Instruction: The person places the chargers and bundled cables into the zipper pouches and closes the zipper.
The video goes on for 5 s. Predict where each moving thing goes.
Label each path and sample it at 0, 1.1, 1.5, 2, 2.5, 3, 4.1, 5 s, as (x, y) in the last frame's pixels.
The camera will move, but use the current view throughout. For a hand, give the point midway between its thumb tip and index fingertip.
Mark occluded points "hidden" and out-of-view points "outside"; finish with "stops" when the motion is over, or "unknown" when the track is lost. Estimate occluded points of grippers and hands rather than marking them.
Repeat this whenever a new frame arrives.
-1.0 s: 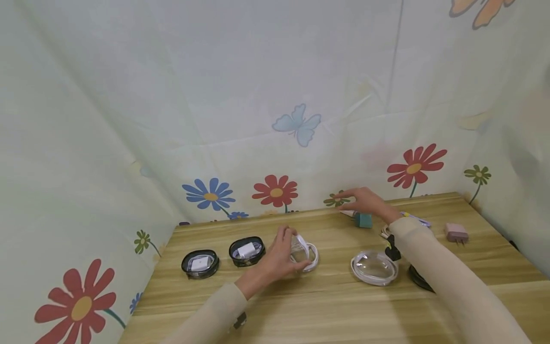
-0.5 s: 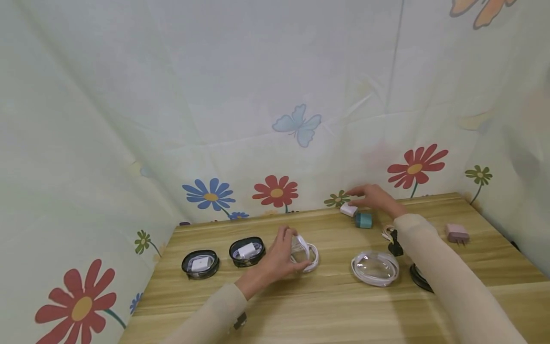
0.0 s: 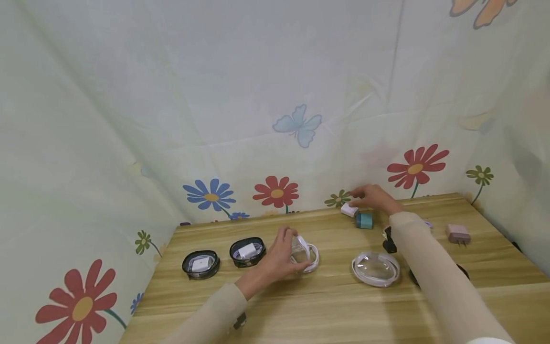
white charger: (349, 209) (348, 208) (349, 208) (342, 202) (337, 199) (334, 200) (319, 203) (316, 232)
right hand: (342, 199) (341, 213) (341, 209) (334, 204) (328, 200) (327, 201) (311, 204) (309, 233)

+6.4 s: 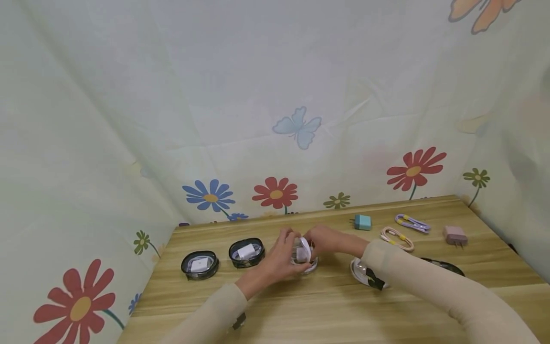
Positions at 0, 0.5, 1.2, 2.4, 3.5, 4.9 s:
left hand: (300, 248) (303, 250) (306, 255) (303, 262) (304, 249) (301, 246)
right hand: (301, 253) (305, 244) (305, 243) (308, 235) (315, 250) (307, 248)

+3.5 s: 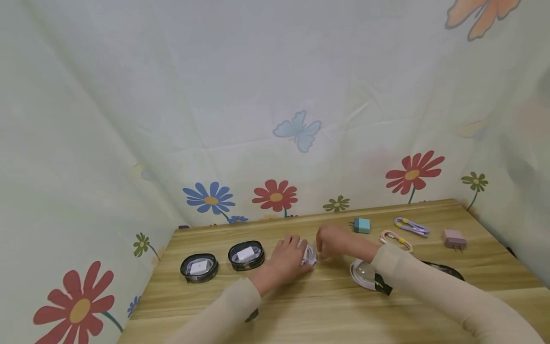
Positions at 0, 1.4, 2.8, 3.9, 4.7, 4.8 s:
right hand: (315, 252) (306, 250) (309, 245) (306, 239) (304, 248) (305, 249)

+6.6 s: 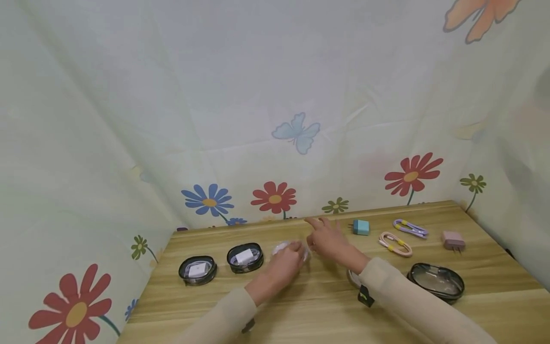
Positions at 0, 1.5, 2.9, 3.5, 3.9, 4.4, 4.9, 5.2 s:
clear zipper pouch with white trim: (355, 277) (355, 277) (355, 277) (355, 277) (355, 277) (389, 276) (385, 275) (375, 270)
left hand: (299, 251) (290, 252) (315, 251) (336, 260) (351, 270) (358, 272) (353, 273) (348, 273)
right hand: (305, 245) (312, 245) (338, 234) (349, 229) (361, 229) (377, 236) stops

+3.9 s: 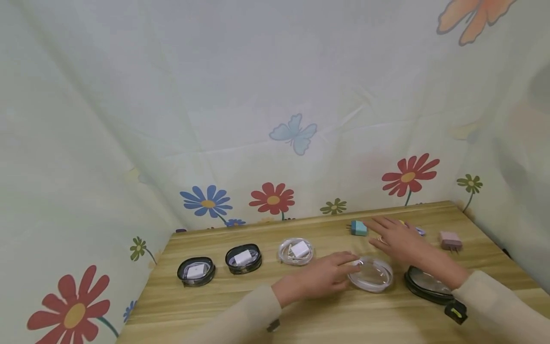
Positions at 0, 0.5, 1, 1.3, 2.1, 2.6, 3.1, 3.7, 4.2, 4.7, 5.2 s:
clear zipper pouch with white trim: (370, 274) (375, 275) (371, 274) (361, 268) (360, 270) (362, 275) (361, 275) (363, 269) stops
left hand: (349, 271) (355, 272) (351, 273) (345, 274) (353, 273) (355, 261) stops
right hand: (358, 230) (374, 237) (377, 238) (375, 238) (374, 238) (372, 237) (372, 236) (370, 235) (370, 232) (384, 235) (386, 239)

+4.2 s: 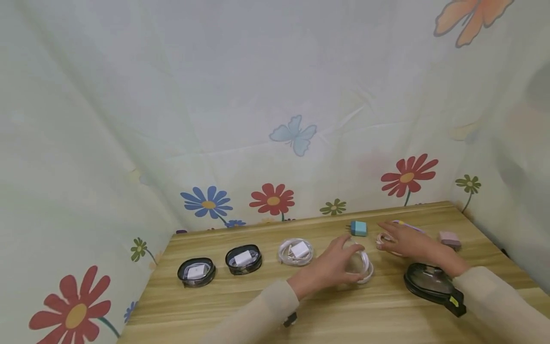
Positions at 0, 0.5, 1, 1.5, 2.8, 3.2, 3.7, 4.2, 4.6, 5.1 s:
pale pink bundled cable: (386, 244) (386, 244) (386, 244) (392, 246) (387, 240) (388, 235) (385, 225) (379, 228) (375, 228) (370, 236)
right hand: (369, 233) (384, 235) (386, 239) (385, 238) (383, 244) (382, 235) (378, 225) (371, 228) (368, 229) (362, 235)

